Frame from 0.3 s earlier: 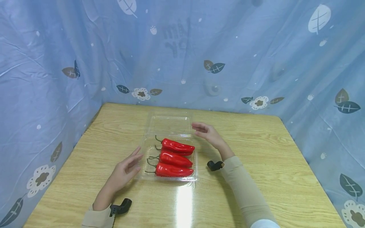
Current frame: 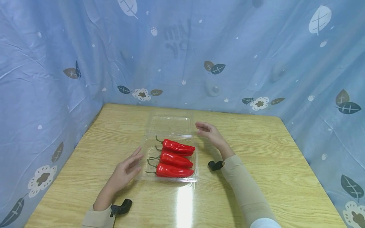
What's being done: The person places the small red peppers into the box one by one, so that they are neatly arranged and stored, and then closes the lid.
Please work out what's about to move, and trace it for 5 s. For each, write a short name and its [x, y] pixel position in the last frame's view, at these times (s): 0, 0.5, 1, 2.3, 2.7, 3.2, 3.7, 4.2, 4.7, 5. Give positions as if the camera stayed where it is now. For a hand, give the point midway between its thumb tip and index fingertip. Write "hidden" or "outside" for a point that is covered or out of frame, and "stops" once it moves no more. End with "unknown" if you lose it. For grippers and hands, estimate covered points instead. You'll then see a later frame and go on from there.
clear plastic clamshell box lid: [171, 124] [171, 124] [171, 124] [171, 117] [171, 115] [170, 115] [170, 118] [169, 125] [168, 135] [167, 144]
right hand: [198, 128] [195, 125] [193, 125] [195, 118] [197, 119] [199, 123] [199, 130] [200, 139] [201, 147] [200, 150]

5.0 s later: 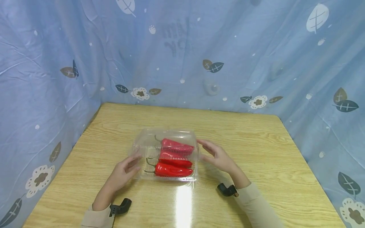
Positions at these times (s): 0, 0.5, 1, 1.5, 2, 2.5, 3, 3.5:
clear plastic clamshell box lid: [166, 143] [166, 152] [167, 154] [167, 156] stops
left hand: [141, 162] [139, 160] [131, 153] [138, 160] [144, 166] stops
right hand: [199, 149] [199, 151] [198, 154] [195, 159] [194, 162] [193, 164] stops

